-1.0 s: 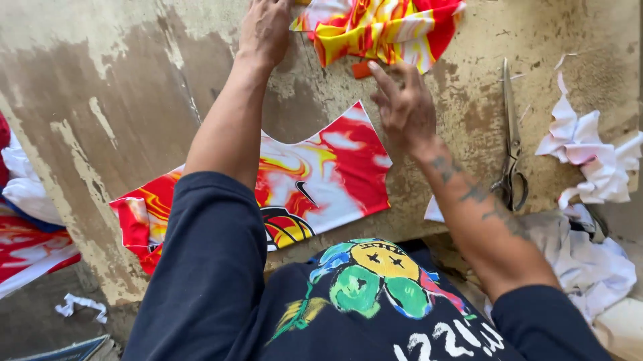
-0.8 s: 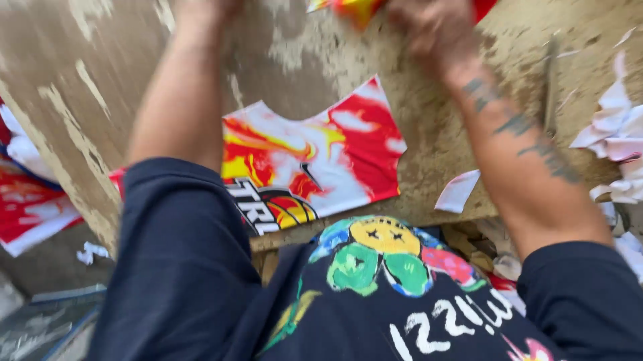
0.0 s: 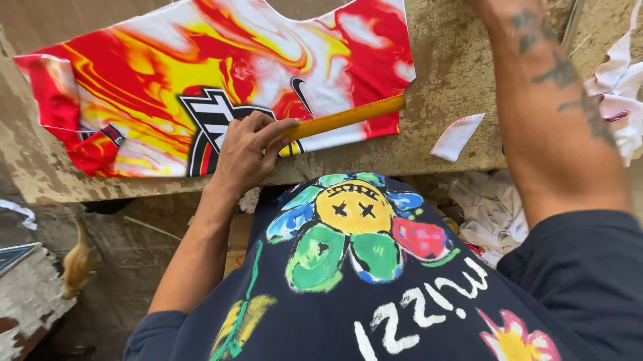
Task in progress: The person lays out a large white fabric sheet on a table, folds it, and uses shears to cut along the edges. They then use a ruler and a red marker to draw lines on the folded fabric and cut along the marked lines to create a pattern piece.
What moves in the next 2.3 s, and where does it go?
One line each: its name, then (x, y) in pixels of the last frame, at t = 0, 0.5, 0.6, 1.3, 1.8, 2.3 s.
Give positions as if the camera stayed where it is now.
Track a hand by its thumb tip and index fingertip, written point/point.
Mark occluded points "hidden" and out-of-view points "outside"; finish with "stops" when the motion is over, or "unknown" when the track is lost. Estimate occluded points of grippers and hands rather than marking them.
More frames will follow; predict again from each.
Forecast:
yellow-brown ruler: (327, 122) (309, 80) (259, 85) (300, 138) (316, 143) (314, 142)
small red-orange marking chalk: (436, 75) (442, 136) (403, 153) (426, 142) (400, 164) (359, 152)
left hand: (284, 136)/(298, 120) (299, 138)/(295, 122) (323, 137)/(313, 117) (299, 147)/(318, 128) (310, 146)/(333, 134) (303, 147)/(334, 128)

